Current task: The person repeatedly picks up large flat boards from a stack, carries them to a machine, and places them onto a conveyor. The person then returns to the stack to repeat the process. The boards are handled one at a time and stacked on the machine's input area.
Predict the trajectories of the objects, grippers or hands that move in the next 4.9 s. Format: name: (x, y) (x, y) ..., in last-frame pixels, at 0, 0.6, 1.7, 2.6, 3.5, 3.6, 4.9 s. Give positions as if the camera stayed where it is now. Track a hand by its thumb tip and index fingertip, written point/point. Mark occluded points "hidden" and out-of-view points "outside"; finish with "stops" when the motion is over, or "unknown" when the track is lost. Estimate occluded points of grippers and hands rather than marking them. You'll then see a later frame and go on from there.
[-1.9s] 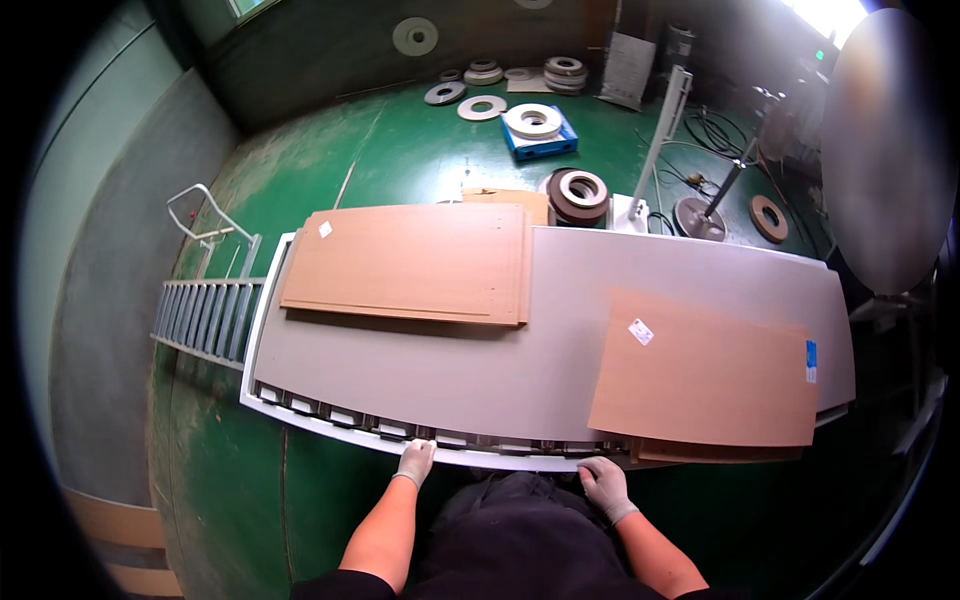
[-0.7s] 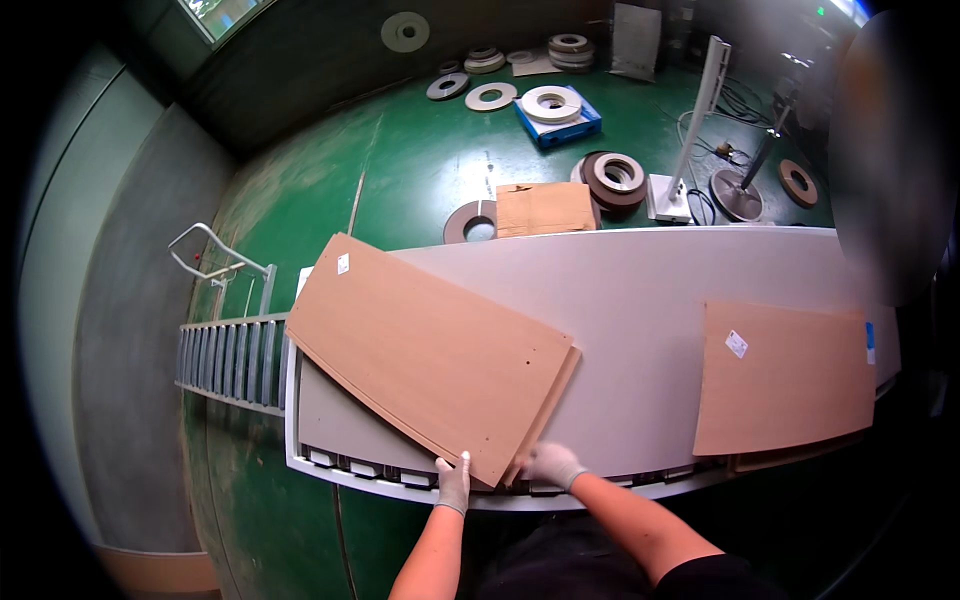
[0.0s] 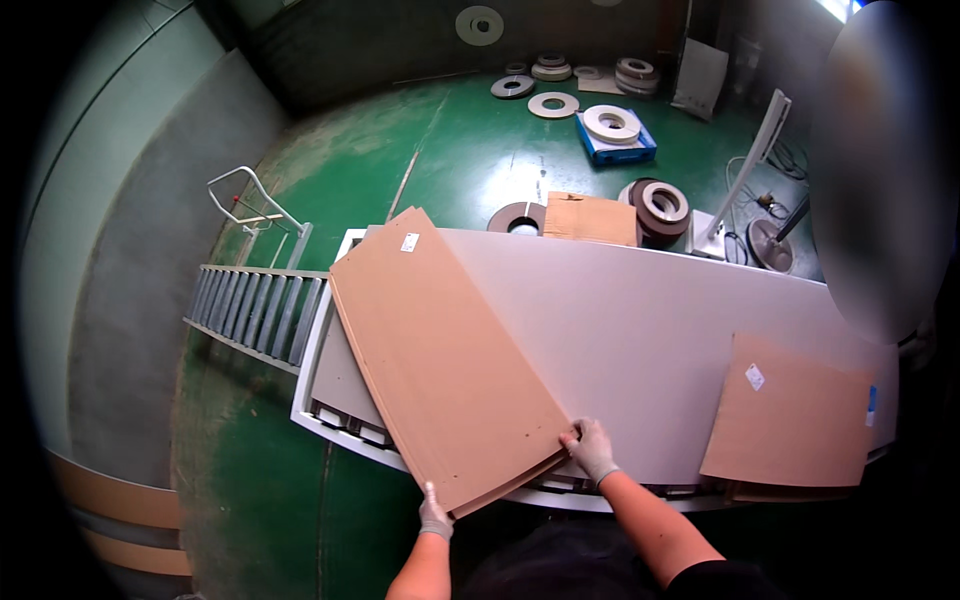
stack of tan boards with white label: (442, 364) (513, 391) (778, 473) (856, 492) (811, 430) (816, 426) (877, 403)
stack of tan boards with blue and white labels: (792, 417) (792, 417) (792, 417) (792, 417) (792, 417) (792, 417) (843, 415)
left hand: (428, 480)/(443, 480) (519, 503)/(542, 501) (559, 453)/(576, 441) (719, 487)/(713, 478) (677, 418)/(647, 419) (683, 413)/(653, 414) (767, 434)/(748, 433)
right hand: (563, 436)/(576, 428) (599, 475)/(596, 467) (832, 525)/(823, 528) (846, 546)/(837, 553) (824, 509)/(814, 513) (826, 505)/(815, 510) (867, 456)/(852, 469)

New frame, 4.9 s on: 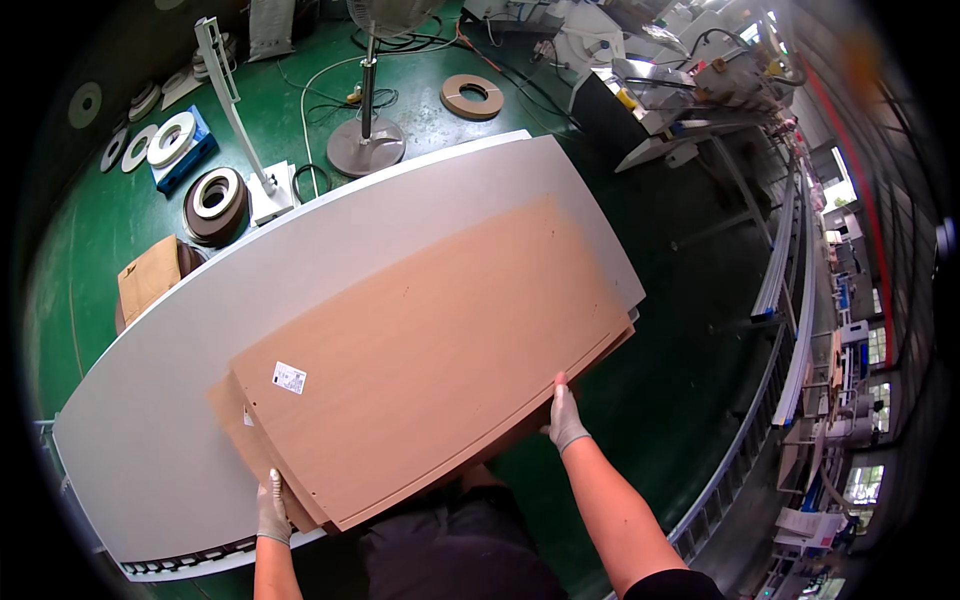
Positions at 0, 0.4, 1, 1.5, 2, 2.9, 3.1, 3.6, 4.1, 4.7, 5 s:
stack of tan boards with white label: (435, 364) (543, 275) (585, 238) (670, 196) (665, 155) (665, 155) (652, 148) (634, 155) (618, 162) (615, 169) (615, 171)
stack of tan boards with blue and white labels: (420, 372) (463, 300) hidden hidden hidden (572, 178) stops
left hand: (272, 469)/(274, 461) (325, 425)/(324, 421) (393, 353)/(359, 347) (565, 210)/(543, 193) (538, 208)/(513, 201) (629, 292)/(612, 306) (617, 276)/(609, 288) (622, 281)/(613, 292) (627, 281)/(615, 292) (635, 273)/(623, 287) (641, 269)/(630, 281)
right hand: (563, 372)/(558, 382) (594, 293)/(596, 309) (629, 428)/(627, 424) (719, 398)/(715, 399) (699, 348)/(696, 355) (673, 114)/(675, 120) stops

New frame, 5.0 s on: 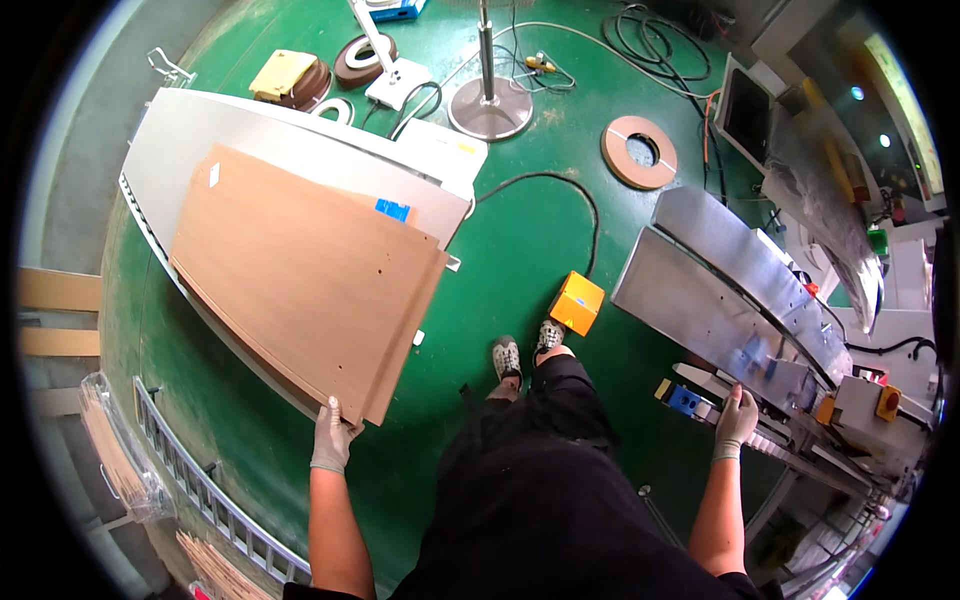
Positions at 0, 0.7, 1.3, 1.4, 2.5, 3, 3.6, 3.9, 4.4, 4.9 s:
stack of tan boards with white label: (303, 273) (344, 334) (303, 273) stops
left hand: (331, 396)/(343, 397) (383, 434)/(400, 421) (491, 489)/(490, 479) (491, 485)/(490, 475) (575, 370)/(570, 346) (738, 318)/(750, 284) (729, 329)/(732, 305) (733, 326)/(739, 302) (736, 323)/(747, 296) (730, 325)/(743, 295)
right hand: (738, 382)/(732, 401) (728, 388)/(724, 401) (641, 495)/(636, 481) (638, 489)/(633, 474) (798, 391)/(793, 385) (836, 308)/(837, 308) (819, 334)/(818, 337) stops

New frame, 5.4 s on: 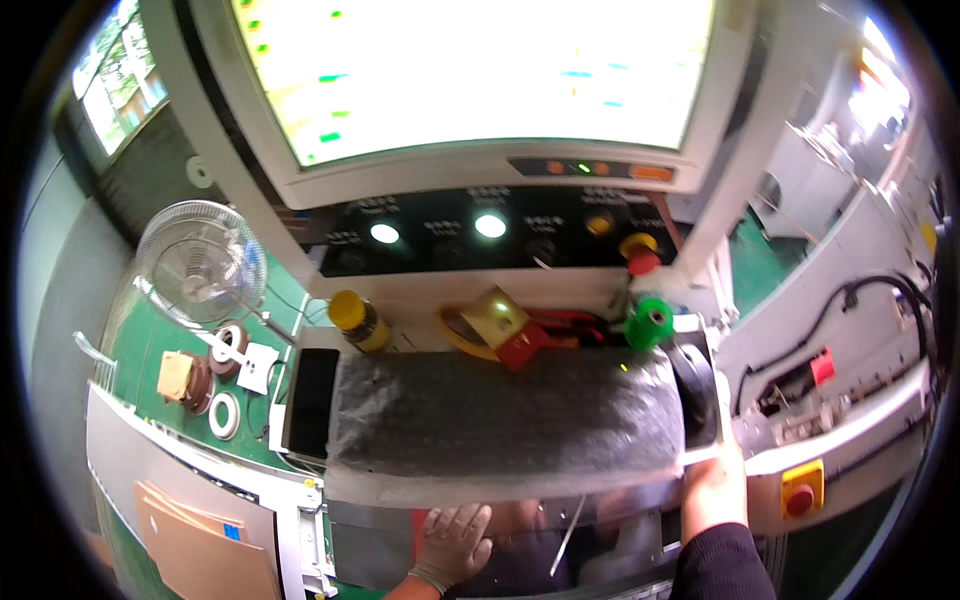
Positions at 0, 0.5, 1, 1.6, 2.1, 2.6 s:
clear water bottle with green lid: hidden (766, 356) outside (372, 590) (342, 558) (386, 493)
left hand: (488, 542)/(486, 514) (487, 534)/(488, 503) (397, 591)/(411, 562) (416, 597)/(381, 552) (365, 542)/(362, 501) (322, 538)/(307, 506)
right hand: (707, 388)/(708, 386) (805, 345)/(807, 329) outside outside/(350, 564) (329, 582)/(311, 526) (405, 551)/(398, 537)

